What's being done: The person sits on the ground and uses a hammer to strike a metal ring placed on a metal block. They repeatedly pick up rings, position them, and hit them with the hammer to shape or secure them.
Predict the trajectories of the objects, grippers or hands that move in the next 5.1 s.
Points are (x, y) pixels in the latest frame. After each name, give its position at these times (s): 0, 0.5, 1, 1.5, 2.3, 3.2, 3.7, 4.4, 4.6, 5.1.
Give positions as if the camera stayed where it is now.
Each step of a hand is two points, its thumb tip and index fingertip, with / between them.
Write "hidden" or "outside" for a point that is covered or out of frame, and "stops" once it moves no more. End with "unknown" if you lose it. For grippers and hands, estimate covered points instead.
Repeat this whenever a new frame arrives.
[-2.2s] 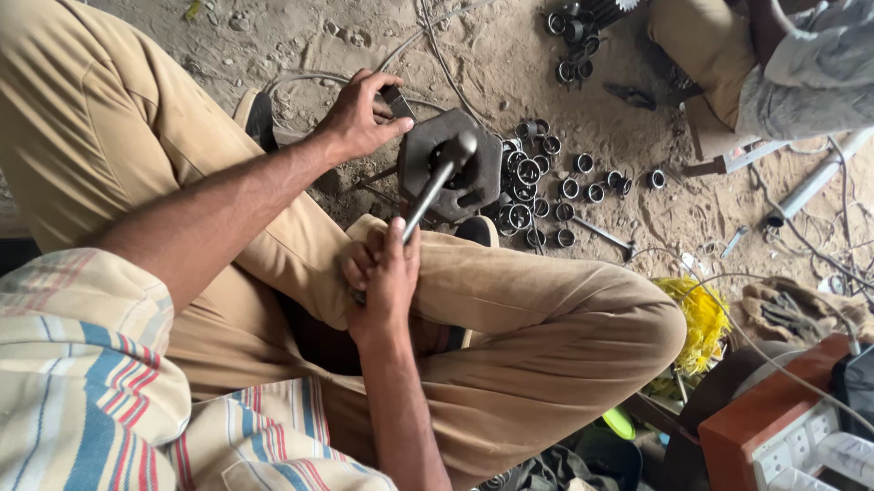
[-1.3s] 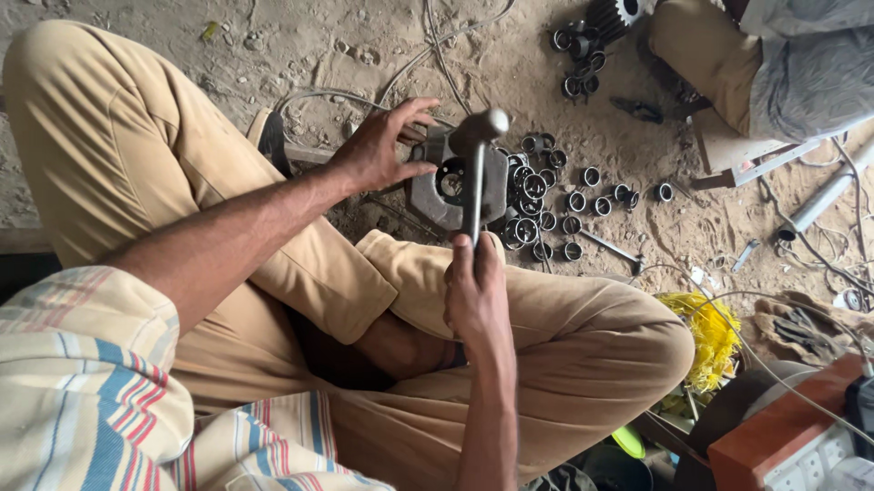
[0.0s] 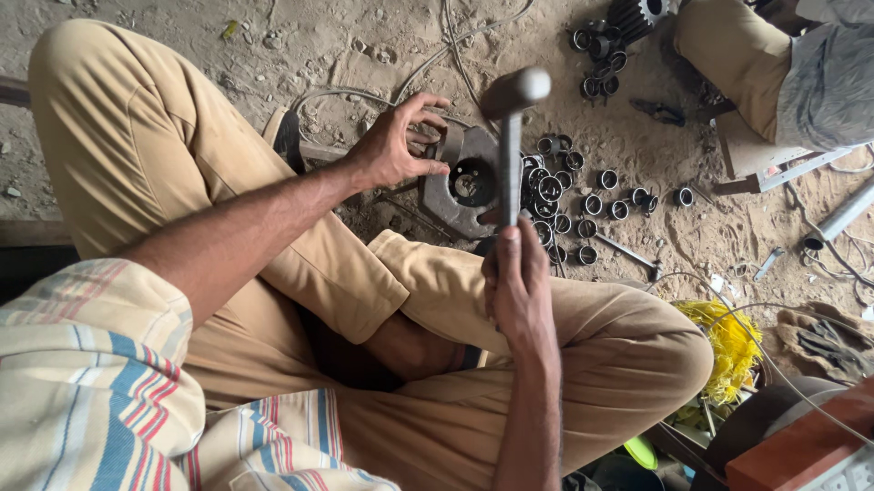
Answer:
steel hammer: (509, 153) (511, 160) (519, 165) (475, 161) (489, 175) (492, 173) (537, 152) (673, 251) (654, 240) (604, 205)
metal ring: (429, 147) (434, 154) (433, 152) (432, 146) (437, 127) (436, 145) (440, 142) (479, 207) (474, 196) (477, 190)
left hand: (450, 171)/(447, 106) (444, 180)/(446, 130) (447, 180)/(446, 127) (449, 178)/(446, 132) (441, 157)/(436, 101) (437, 177)/(438, 120) (444, 174)/(442, 122) (484, 237)/(481, 188) (483, 226)/(477, 173) (485, 221)/(481, 169)
right hand: (512, 224)/(488, 228) (513, 218)/(486, 227) (515, 212)/(487, 223) (487, 225)/(465, 236) (485, 223)/(474, 240) (483, 222)/(502, 199) (507, 223)/(524, 190) (540, 215)/(579, 206) (530, 210)/(563, 200) (523, 188)/(546, 177)

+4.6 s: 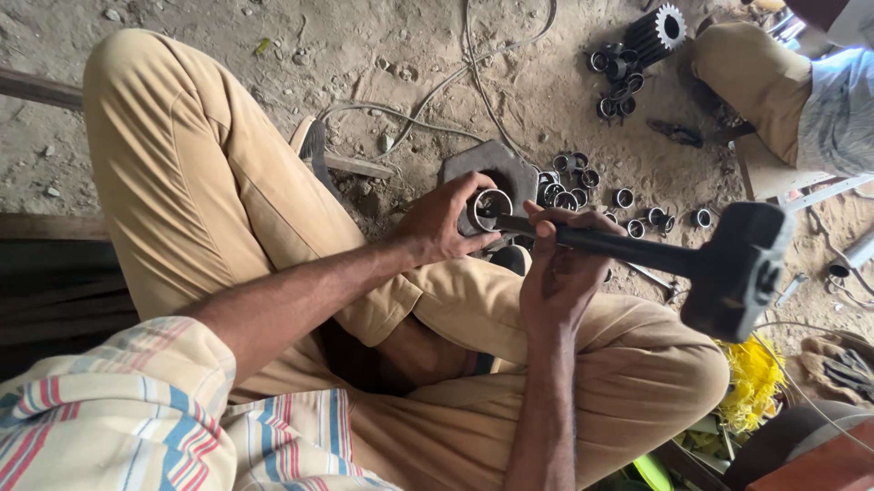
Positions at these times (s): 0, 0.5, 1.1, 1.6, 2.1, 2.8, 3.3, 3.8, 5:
steel hammer: (669, 259) (618, 223) (532, 248) (510, 231) (510, 223) (510, 211) (514, 217) (536, 215) (570, 228)
metal ring: (489, 210) (492, 204) (489, 226) hidden hidden (494, 191) (497, 206) (505, 202) (433, 143)
left hand: (497, 240)/(493, 188) (499, 235)/(496, 184) (499, 249)/(510, 196) (487, 236)/(515, 210) (488, 229)/(513, 202) (496, 230)/(510, 176) (501, 243)/(511, 185) (503, 231)/(509, 176) (438, 149)/(428, 138)
right hand: (544, 225)/(577, 216) (538, 204)/(561, 193) (500, 225)/(507, 209) (492, 237)/(516, 199) (487, 220)/(536, 183) (467, 237)/(536, 175) (465, 235)/(547, 175) (502, 226)/(570, 170) (619, 265)/(650, 252)

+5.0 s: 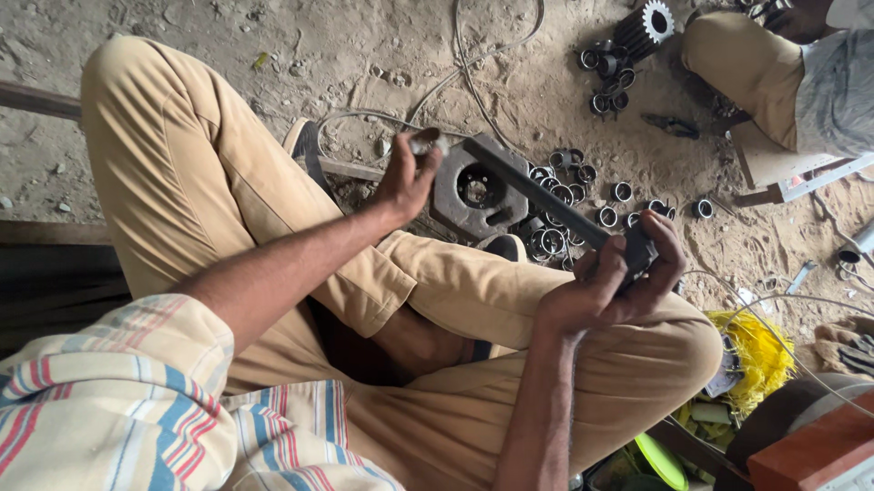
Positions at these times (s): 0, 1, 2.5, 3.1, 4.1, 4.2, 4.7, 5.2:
steel hammer: (563, 211) (558, 224) (543, 167) (497, 106) (511, 107) (512, 103) (521, 130) (535, 145)
metal ring: (427, 143) (440, 153) (460, 180) (449, 169) (460, 167) (462, 168) (469, 188) (463, 172)
left hand: (433, 148)/(423, 140) (433, 151)/(428, 156) (465, 208)/(457, 162) (457, 193)/(443, 147) (458, 192)/(445, 149) (459, 192)/(446, 155) (468, 217)/(467, 166) (458, 198)/(444, 150)
right hand: (614, 245)/(644, 230) (570, 216)/(595, 196) (527, 149)/(557, 104) (475, 111)/(498, 37) (486, 104)/(511, 38) (484, 102)/(511, 32) (495, 121)/(523, 45) (507, 135)/(558, 76)

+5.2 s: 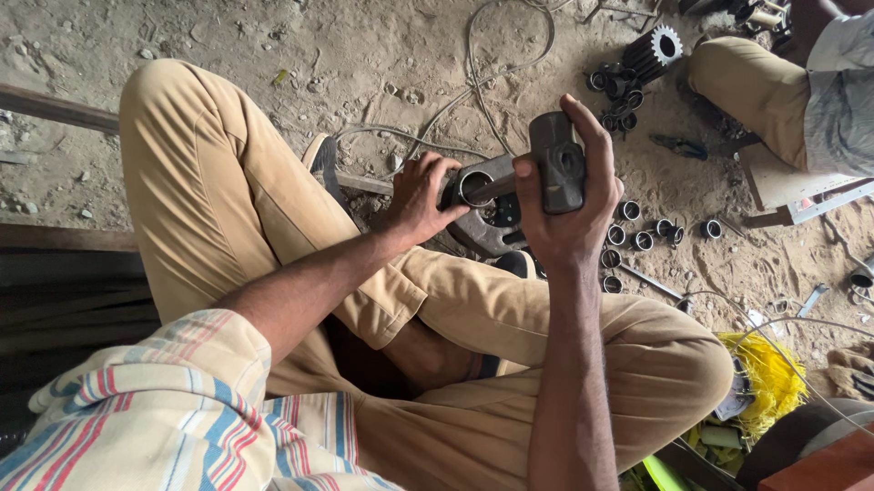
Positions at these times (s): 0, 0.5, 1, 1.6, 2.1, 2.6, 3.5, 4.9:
steel hammer: (546, 166) (546, 157) (541, 186) (547, 167) (542, 166) (548, 171) (547, 165) (551, 176)
left hand: (467, 214)/(454, 167) (472, 230)/(474, 169) (470, 218)/(460, 174) (468, 222)/(465, 177) (470, 222)/(461, 175) (477, 219)/(470, 173) (471, 219)/(465, 176) (474, 224)/(468, 169)
right hand: (519, 157)/(569, 101) (518, 145)/(568, 97) (519, 170)/(562, 126) (531, 149)/(576, 100) (521, 153)/(564, 105) (530, 156)/(572, 108) (527, 153)/(576, 95) (529, 162)/(579, 106)

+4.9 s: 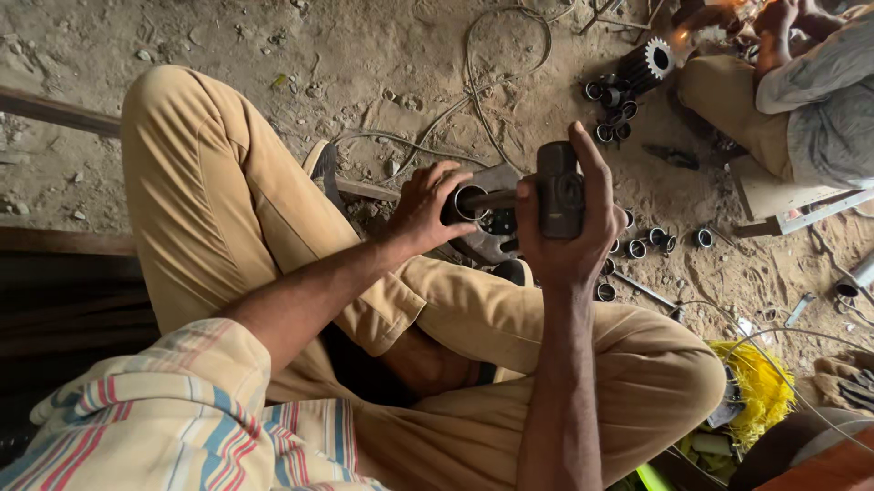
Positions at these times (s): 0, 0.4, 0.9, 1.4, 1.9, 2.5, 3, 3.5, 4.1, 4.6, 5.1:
steel hammer: (550, 191) (540, 173) (535, 176) (533, 171) (538, 169) (547, 194) (548, 191) (545, 185) (555, 184) (549, 182) (549, 192)
metal ring: (468, 203) (465, 198) (466, 199) (469, 199) (478, 189) (473, 202) (470, 201) (465, 201) stops
left hand: (471, 232)/(466, 177) (466, 226)/(464, 179) (481, 222)/(463, 144) (467, 226)/(463, 180) (484, 220)/(475, 167) (476, 230)/(461, 182) (472, 229)/(473, 184) (474, 229)/(457, 182) (457, 205)/(452, 139) (469, 231)/(465, 184) (471, 230)/(464, 188)
right hand: (529, 176)/(580, 124) (516, 158)/(570, 108) (510, 165)/(564, 107) (507, 160)/(560, 101) (512, 155)/(566, 97) (518, 175)/(575, 120) (521, 177)/(576, 128) (518, 173)/(574, 116) (527, 168)/(581, 114) (521, 172)/(576, 114) (500, 195)/(546, 132)

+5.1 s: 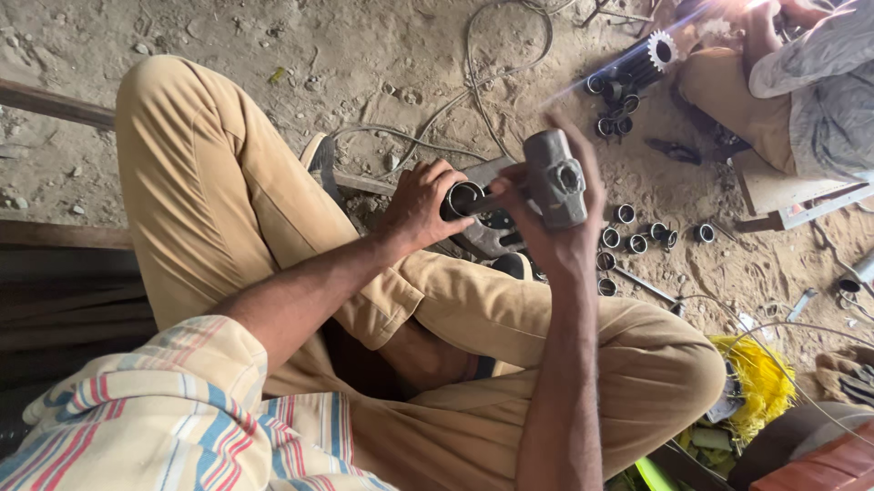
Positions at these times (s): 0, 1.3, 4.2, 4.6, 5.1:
steel hammer: (546, 183) (583, 224) (509, 199) (438, 248) (452, 251)
metal ring: (463, 199) (440, 169) (450, 150) (485, 147) (477, 160)
left hand: (470, 223)/(463, 181) (436, 172)/(445, 149) (460, 163)/(458, 134) (464, 144)/(497, 128) (483, 179)/(476, 140)
right hand: (498, 186)/(544, 123) (615, 186)/(597, 180) (462, 443)/(428, 301) (429, 240)/(456, 242) (440, 249)/(445, 244)

